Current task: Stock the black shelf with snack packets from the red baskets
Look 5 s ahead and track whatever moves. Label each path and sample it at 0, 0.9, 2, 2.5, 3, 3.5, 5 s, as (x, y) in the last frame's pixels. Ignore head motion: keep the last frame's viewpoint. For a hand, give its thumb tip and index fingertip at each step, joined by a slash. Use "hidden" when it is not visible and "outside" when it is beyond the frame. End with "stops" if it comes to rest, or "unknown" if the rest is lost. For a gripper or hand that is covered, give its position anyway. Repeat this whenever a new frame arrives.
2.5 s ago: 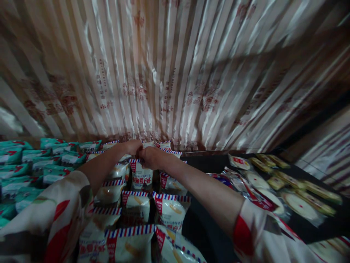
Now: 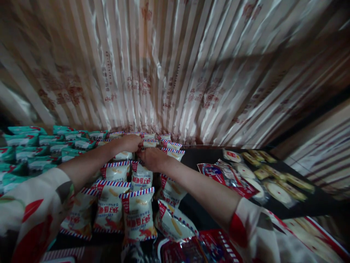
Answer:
white shrimp snack bag with striped edges: (175, 222) (175, 222) (175, 222) (175, 222) (157, 226) (178, 220) (171, 206)
white shrimp snack bag with striped edges: (138, 216) (138, 216) (142, 198) (142, 200) (141, 198) (141, 203) (138, 209)
left hand: (138, 149)/(140, 150) (128, 255)/(137, 251) (139, 239)/(143, 219) (139, 240)/(142, 220) (137, 241)/(141, 219) (136, 239)/(139, 217) (103, 241)/(89, 224)

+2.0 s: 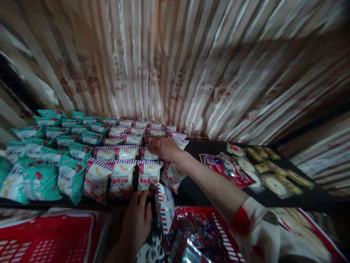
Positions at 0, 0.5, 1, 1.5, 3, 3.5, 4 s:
white shrimp snack bag with striped edges: (166, 207) (166, 207) (162, 202) (181, 201) (175, 190) stops
left hand: (147, 204)/(150, 191) (146, 205)/(149, 191) (145, 206)/(148, 191) (144, 204)/(146, 189) (120, 200)/(110, 187) (124, 187)/(114, 175) (122, 188)/(114, 176)
right hand: (153, 148)/(152, 145) (188, 219)/(188, 202) (165, 219)/(172, 197) (179, 211)/(180, 202) (178, 199)/(183, 183) (176, 193)/(179, 179) (176, 193)/(179, 180)

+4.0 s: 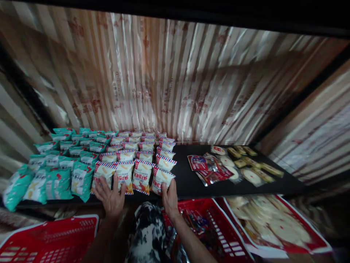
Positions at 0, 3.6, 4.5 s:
left hand: (123, 183)/(116, 173) (161, 191)/(159, 178) (160, 194)/(159, 181)
right hand: (165, 184)/(167, 174) (181, 142)/(173, 142) (181, 144)/(172, 147)

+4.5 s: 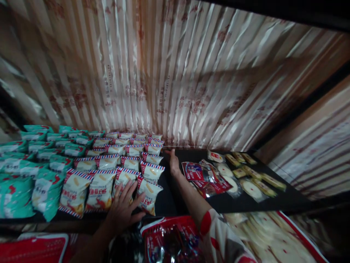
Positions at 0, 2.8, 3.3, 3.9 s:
red and blue foil snack packet: (193, 172) (201, 247) (199, 232) (230, 234)
left hand: (144, 211)/(144, 194) outside outside outside

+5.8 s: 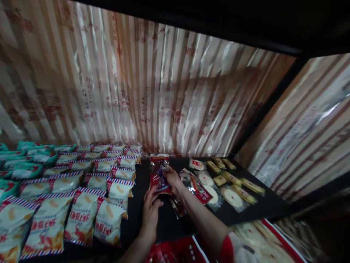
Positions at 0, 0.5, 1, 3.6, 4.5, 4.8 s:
red and blue foil snack packet: (160, 175) (153, 166) (148, 166) (149, 165) (146, 167) (146, 167)
red and blue foil snack packet: (172, 183) (172, 183) (172, 183) (172, 183) (168, 205) (170, 229)
left hand: (159, 197)/(156, 186) (151, 188)/(150, 182) (154, 191)/(151, 179) (149, 207)/(155, 197) (151, 231)/(160, 221) (153, 242)/(160, 224)
right hand: (161, 172)/(161, 165) (154, 163)/(153, 160) (152, 164)/(154, 154) (143, 151)/(137, 153) (171, 228)/(171, 193) (175, 258)/(165, 217)

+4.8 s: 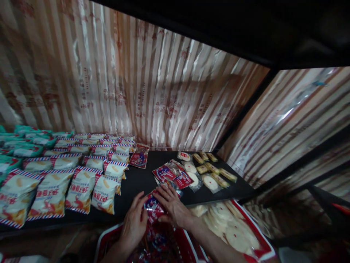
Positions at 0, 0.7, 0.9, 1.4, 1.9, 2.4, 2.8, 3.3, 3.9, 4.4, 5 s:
red and blue foil snack packet: (157, 204) (174, 183) (174, 179) (167, 176) (152, 204) (150, 196) (146, 185) (155, 179) (144, 159) stops
left hand: (142, 210)/(149, 198) (146, 200)/(150, 194) (150, 197)/(152, 192) (147, 189)/(150, 194) (139, 181)/(152, 189) (146, 187)/(147, 180) (145, 179)/(145, 173) (145, 178)/(149, 172) (145, 181)/(144, 171) (145, 183)/(146, 174) (144, 183)/(145, 175)
right hand: (159, 222)/(153, 194) (176, 185)/(169, 178) (176, 175)/(172, 173) (168, 174)/(166, 172) (152, 200)/(147, 187) (162, 185)/(159, 175) (149, 188)/(152, 174) (155, 170)/(154, 170) (147, 153)/(147, 155) stops

